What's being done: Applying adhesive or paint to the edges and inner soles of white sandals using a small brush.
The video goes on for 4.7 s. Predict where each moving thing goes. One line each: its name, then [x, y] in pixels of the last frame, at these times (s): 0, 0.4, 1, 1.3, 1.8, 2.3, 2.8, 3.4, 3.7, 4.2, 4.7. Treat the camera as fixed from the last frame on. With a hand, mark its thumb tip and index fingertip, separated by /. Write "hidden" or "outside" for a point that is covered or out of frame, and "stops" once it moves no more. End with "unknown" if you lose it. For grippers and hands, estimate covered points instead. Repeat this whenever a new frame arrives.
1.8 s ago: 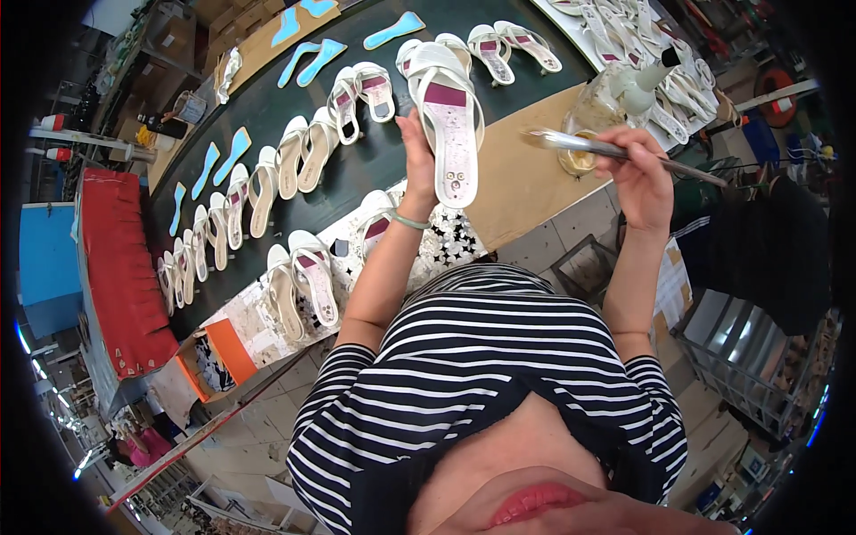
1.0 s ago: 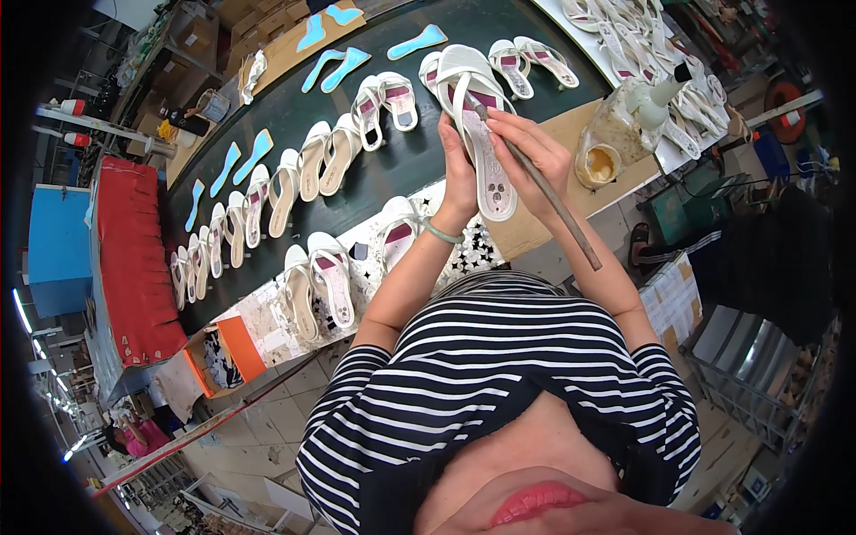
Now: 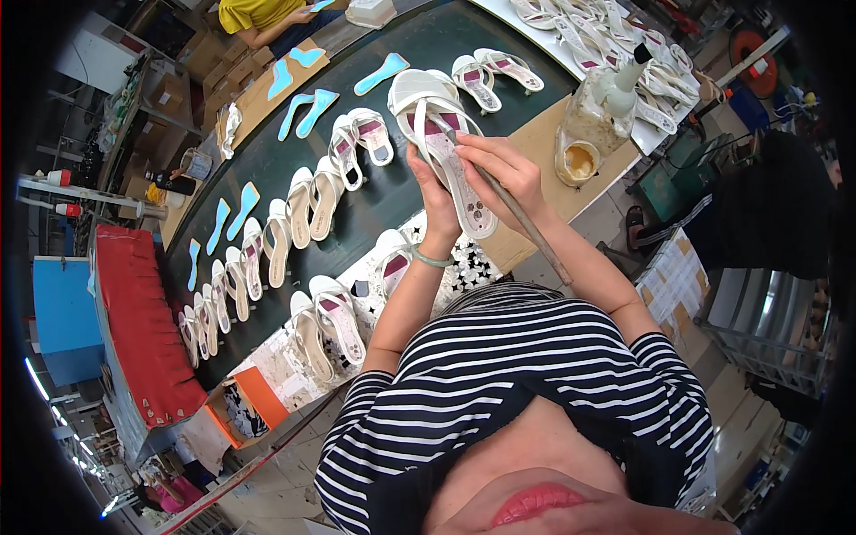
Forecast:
long-handled glue brush: [506, 198] [513, 203] [521, 193] [546, 186] [516, 196] [510, 173] [537, 138] [556, 115] [579, 136] [640, 224] [640, 248]
white cross-strap sandal: [444, 152] [442, 149] [438, 149] [435, 149] [440, 149] [449, 149] [458, 152] [463, 154] [470, 148] [531, 129] [598, 152]
right hand: [472, 162]/[464, 148] [478, 160]/[473, 146] [480, 151]/[480, 140] [489, 162]/[489, 151] [474, 153]/[472, 141] [468, 148]/[467, 137] [487, 129]/[481, 119] [503, 127]/[498, 123] [522, 140]/[519, 136] [598, 197]/[597, 189] [626, 202]/[635, 192]

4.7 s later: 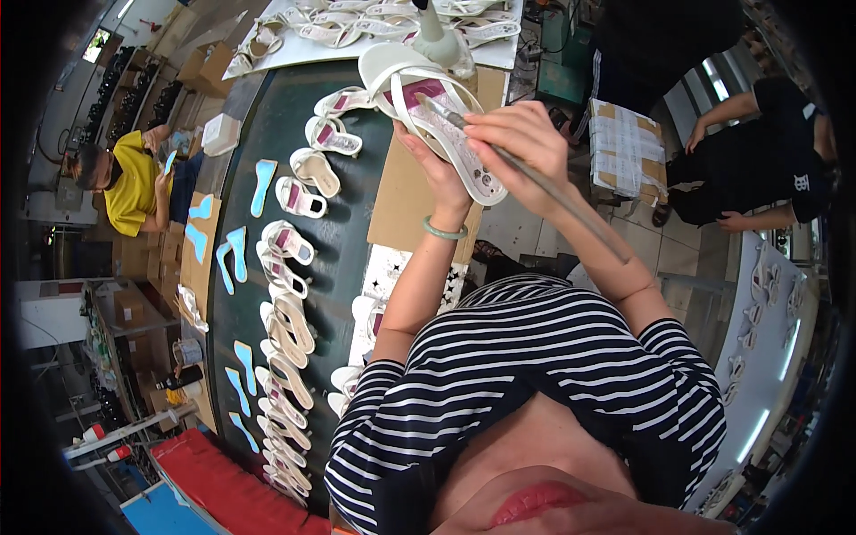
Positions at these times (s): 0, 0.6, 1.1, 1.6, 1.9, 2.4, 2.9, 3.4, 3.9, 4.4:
long-handled glue brush: [524, 171] [487, 191] [487, 202] [523, 189] [524, 94] [490, 81] [521, 109] [510, 91] [379, 184] [361, 188]
white cross-strap sandal: [433, 120] [399, 115] [385, 122] [375, 137] [326, 189] [317, 272] [332, 256] [333, 235] [314, 244] [309, 257]
left hand: [403, 138]/[406, 100] [397, 158]/[382, 127] [390, 166]/[368, 133] [368, 175]/[346, 146] [302, 217]/[312, 178] [294, 300]/[298, 265] [305, 286]/[309, 250] [303, 271]/[310, 230] [290, 293]/[288, 244] [286, 309]/[280, 258]
right hand: [479, 144]/[477, 130] [447, 154]/[455, 138] [450, 159]/[454, 148] [483, 170]/[488, 170] [488, 106]/[486, 105] [468, 97]/[466, 99] [498, 111]/[497, 116] [507, 85]/[495, 84] [354, 206]/[344, 206] [339, 213]/[329, 214]

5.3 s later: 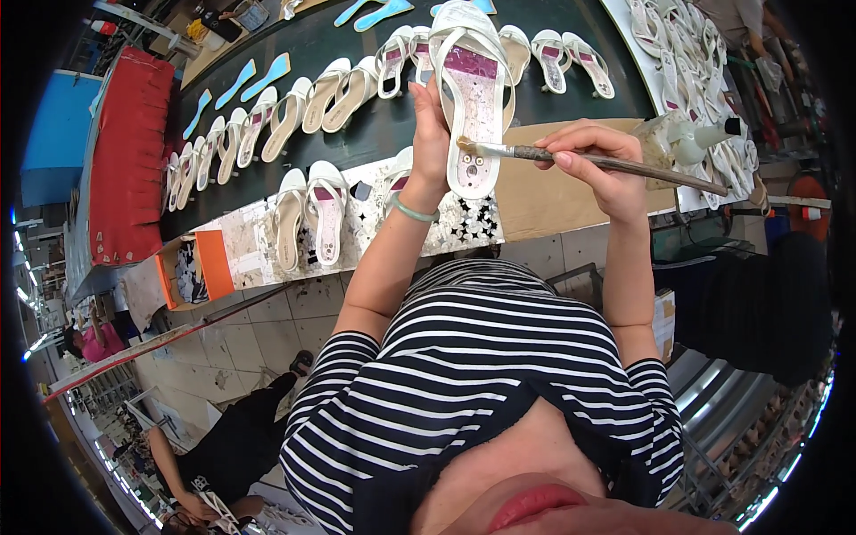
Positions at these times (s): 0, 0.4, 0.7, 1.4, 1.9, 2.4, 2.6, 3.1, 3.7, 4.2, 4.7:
long-handled glue brush: [591, 162] [586, 164] [582, 134] [516, 103] [515, 93] [522, 88] [529, 89] [556, 91] [592, 83] [606, 126] [657, 154]
white cross-strap sandal: [472, 96] [470, 101] [471, 107] [469, 116] [479, 120] [477, 128] [478, 131] [492, 139] [505, 140] [488, 119] [537, 160]
left hand: [408, 81]/[460, 60] [411, 80]/[467, 64] [414, 80]/[475, 70] [424, 76]/[483, 78] [436, 72]/[499, 83] [448, 75]/[509, 90] [450, 76]/[512, 91] [454, 80]/[518, 101] [464, 85]/[525, 103] [441, 104]/[490, 93] [525, 150]/[552, 157]
right hand: [559, 158]/[552, 148] [551, 170]/[543, 163] [541, 167]/[538, 157] [522, 143]/[500, 146] [525, 132]/[500, 139] [533, 115]/[508, 119] [540, 114]/[517, 116] [571, 116]/[551, 116] [591, 123]/[572, 120] [566, 128]/[561, 137] [665, 143]/[652, 136]

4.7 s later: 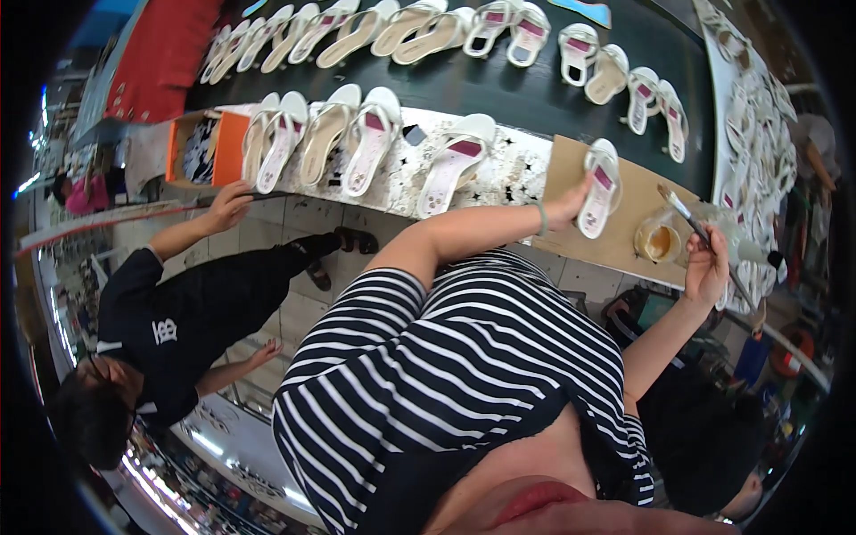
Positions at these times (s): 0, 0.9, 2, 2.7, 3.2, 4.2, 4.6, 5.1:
long-handled glue brush: [706, 243] [511, 145] [728, 190] [707, 305] [694, 297] [691, 304] [716, 311] [678, 201]
white cross-strap sandal: [455, 165] [455, 165] [455, 165] [455, 165] [455, 165] [501, 113] [554, 92] [594, 122]
pair of white sandals: [350, 138] [348, 140] [420, 158] stops
left hand: [589, 170]/[608, 189] [355, 131]/[350, 128] unknown
right hand: [718, 238]/[711, 225] [495, 155]/[511, 145] [692, 171]/[686, 172] [729, 298]/[709, 280] [683, 270]/[681, 269] [696, 286]/[691, 282] [730, 330]/[727, 316] [656, 148]/[655, 135]

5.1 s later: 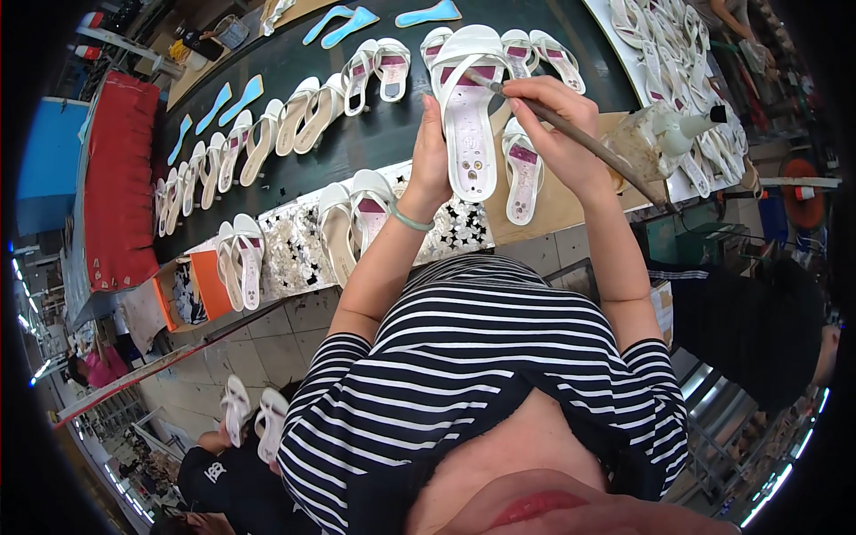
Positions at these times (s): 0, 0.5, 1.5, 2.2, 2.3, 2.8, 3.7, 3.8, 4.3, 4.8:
long-handled glue brush: [568, 132] [524, 147] [511, 146] [515, 149] [514, 149] [515, 144] [512, 140] [515, 141] [515, 110] [535, 105]
white cross-strap sandal: [469, 114] [450, 105] [444, 106] stops
left hand: [423, 98]/[473, 96] [400, 97]/[453, 89] [395, 100]/[446, 87] [393, 102]/[435, 81] [395, 101]/[434, 79] [395, 104]/[429, 78] [389, 106]/[435, 82] [389, 105]/[436, 81] [391, 103]/[441, 83] [385, 104]/[434, 78]
right hand: [520, 101]/[512, 92] [484, 115]/[477, 95] [476, 112]/[471, 98] [479, 100]/[479, 89] [477, 99]/[477, 88] [474, 92]/[476, 83] [462, 97]/[463, 86] [461, 97]/[462, 86] [470, 87]/[467, 79] [476, 89]/[475, 82]

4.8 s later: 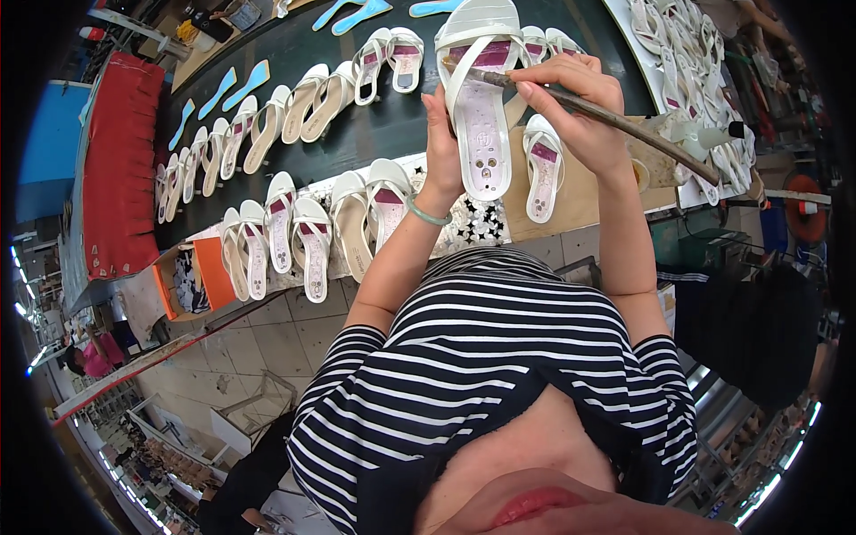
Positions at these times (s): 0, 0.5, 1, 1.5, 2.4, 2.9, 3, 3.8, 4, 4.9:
long-handled glue brush: [582, 110] [603, 101] [616, 141] [554, 147] [501, 161] [504, 180] [505, 186] [455, 225] [455, 211] [551, 7]
white cross-strap sandal: [479, 96] [477, 99] [464, 94] [472, 84] [449, 73] [435, 75] [433, 74] [322, 139] [305, 161] [302, 210]
left hand: [422, 93]/[471, 70] [418, 101]/[460, 67] [417, 96]/[449, 72] [448, 96]/[455, 65] [446, 107]/[459, 87] [445, 111]/[416, 74] [438, 113]/[413, 75] [343, 175]/[307, 150] [327, 190]/[291, 172] [284, 241]/[304, 198]
right hand: [524, 87]/[522, 80] [532, 85]/[533, 85] [557, 123]/[554, 117] [514, 97]/[523, 84] [467, 117]/[489, 97] [471, 126]/[482, 120] [471, 130]/[480, 126] [395, 187]/[399, 187] [396, 192]/[398, 192] outside/[476, 19]

